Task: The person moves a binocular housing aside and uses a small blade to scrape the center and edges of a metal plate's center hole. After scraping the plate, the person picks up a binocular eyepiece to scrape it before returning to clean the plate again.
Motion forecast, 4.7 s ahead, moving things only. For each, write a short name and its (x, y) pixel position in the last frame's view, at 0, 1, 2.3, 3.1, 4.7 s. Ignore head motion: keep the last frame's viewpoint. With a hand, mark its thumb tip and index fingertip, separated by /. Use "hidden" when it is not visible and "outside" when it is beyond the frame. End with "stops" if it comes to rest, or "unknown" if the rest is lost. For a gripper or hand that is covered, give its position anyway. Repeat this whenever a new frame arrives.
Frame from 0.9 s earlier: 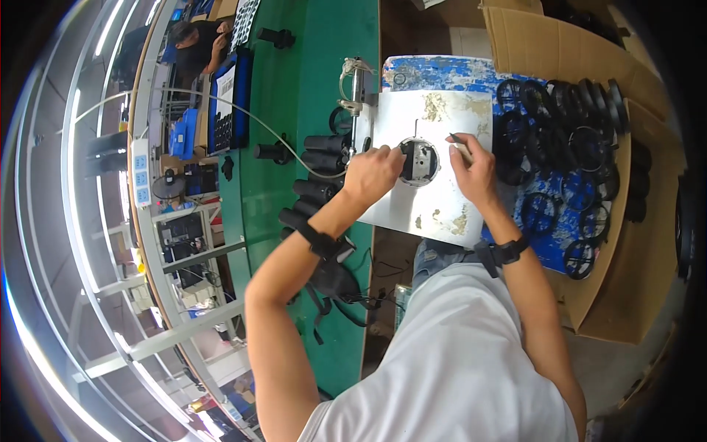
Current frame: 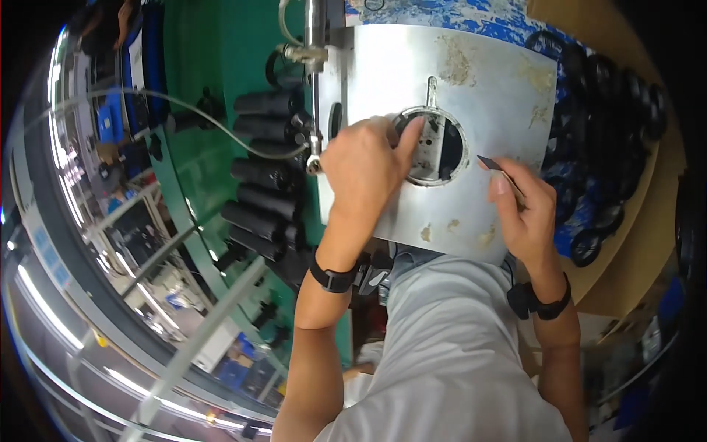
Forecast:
small scraping blade with tape-wrapped handle: (504, 179) hidden (412, 117) (411, 123) (483, 90)
left hand: (414, 126)/(386, 139) (422, 126)/(420, 138) (426, 129)/(421, 140) (425, 140)/(424, 153) (400, 128)/(407, 115)
right hand: (502, 176)/(491, 160) (432, 110)/(426, 106) (435, 118)/(425, 113) (432, 115)/(432, 115) (474, 96)/(472, 83)

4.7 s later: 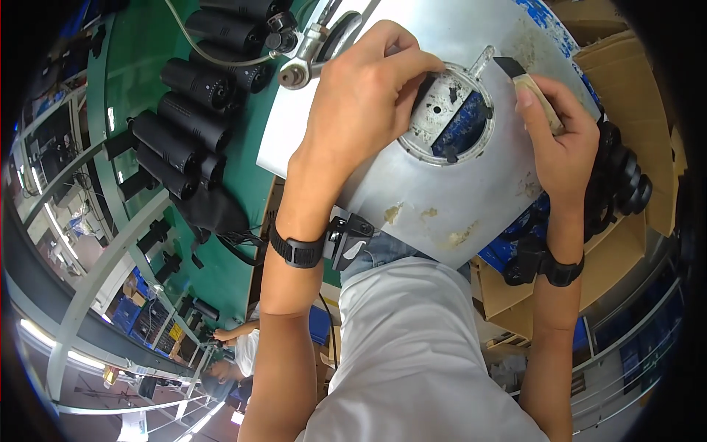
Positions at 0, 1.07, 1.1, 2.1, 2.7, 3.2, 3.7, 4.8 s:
small scraping blade with tape-wrapped handle: (531, 94) hidden hidden hidden hidden (484, 119) (544, 187) (556, 281)
left hand: (420, 79)/(440, 70) (421, 126)/(431, 98) (420, 128)/(432, 100) (422, 131)/(436, 112) (424, 134)/(435, 113) (417, 124)/(430, 99) (430, 92)/(436, 88) (432, 63)/(428, 60)
right hand: (522, 93)/(521, 81) (499, 128)/(489, 88) (499, 130)/(486, 90) (498, 151)/(487, 111) (492, 144)/(486, 108) (493, 138)/(492, 108) (554, 197)/(554, 183) (558, 277)/(559, 264)

